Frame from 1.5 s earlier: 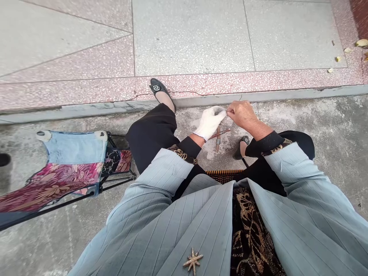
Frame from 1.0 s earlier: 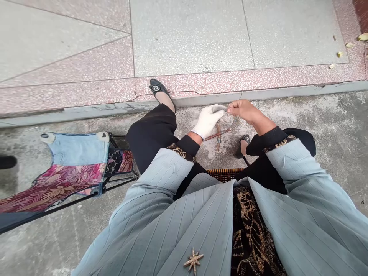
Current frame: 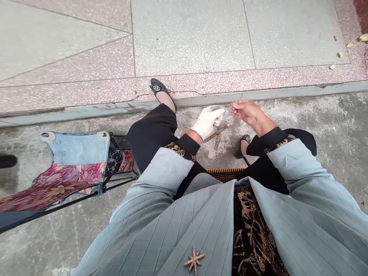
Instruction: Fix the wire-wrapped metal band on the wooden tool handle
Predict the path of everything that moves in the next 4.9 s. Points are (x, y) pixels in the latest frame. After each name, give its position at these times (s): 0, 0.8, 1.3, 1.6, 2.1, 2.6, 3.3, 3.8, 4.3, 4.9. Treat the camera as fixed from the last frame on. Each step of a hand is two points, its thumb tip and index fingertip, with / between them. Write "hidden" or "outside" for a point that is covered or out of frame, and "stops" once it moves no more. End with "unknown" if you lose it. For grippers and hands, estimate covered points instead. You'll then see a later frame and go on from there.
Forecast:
thin metal wire with small loop: (231, 107) (226, 107) (227, 106) (228, 106) (225, 107) (223, 110) (222, 110) (223, 111) (224, 113) (223, 109)
right hand: (228, 105)/(234, 105) (226, 105)/(228, 105) (228, 103)/(231, 103) (228, 101)/(230, 102) (225, 103)/(225, 106) (224, 112)/(221, 114) (224, 113)/(224, 117) (224, 112)/(228, 116) (225, 113)/(230, 118) (224, 109)/(226, 111)

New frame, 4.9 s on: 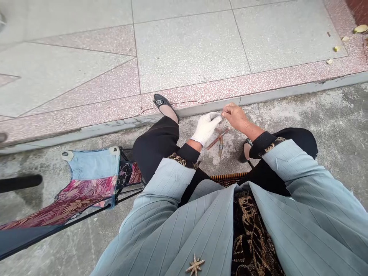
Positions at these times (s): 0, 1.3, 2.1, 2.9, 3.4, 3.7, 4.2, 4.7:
left hand: (222, 118)/(224, 118) (220, 117)/(219, 114) (217, 117)/(217, 108) (217, 116)/(217, 108) (217, 117)/(219, 109) (217, 119)/(220, 110) stops

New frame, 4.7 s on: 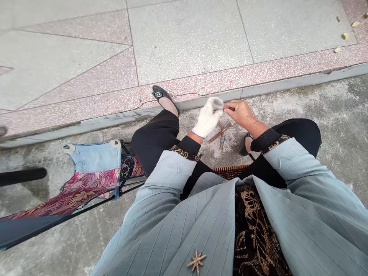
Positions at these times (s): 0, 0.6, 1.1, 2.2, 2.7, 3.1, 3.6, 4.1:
left hand: (219, 114)/(221, 104) (219, 116)/(223, 107) (221, 114)/(222, 108) (221, 115)/(222, 115) (220, 111)/(221, 111) (222, 113)/(223, 113) (221, 116)/(222, 115) (221, 117)/(222, 116)

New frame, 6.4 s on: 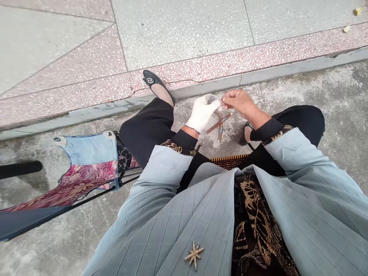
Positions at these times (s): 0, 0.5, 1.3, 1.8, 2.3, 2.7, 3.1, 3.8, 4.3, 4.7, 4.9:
left hand: (220, 102)/(220, 102) (218, 102)/(219, 103) (220, 106)/(221, 104) (218, 109)/(220, 109) (219, 106)/(220, 104) (221, 107)/(219, 106) (221, 108)/(221, 107) (219, 110)/(220, 110) (221, 106)/(217, 108) (221, 107)/(220, 106) (220, 108)/(219, 106)
right hand: (219, 101)/(223, 102) (222, 101)/(224, 104) (225, 104)/(228, 106) (225, 108)/(230, 109) (223, 105)/(224, 108) (225, 107)/(229, 108) (225, 108)/(229, 108) (224, 111)/(226, 111) (222, 106)/(224, 107) stops

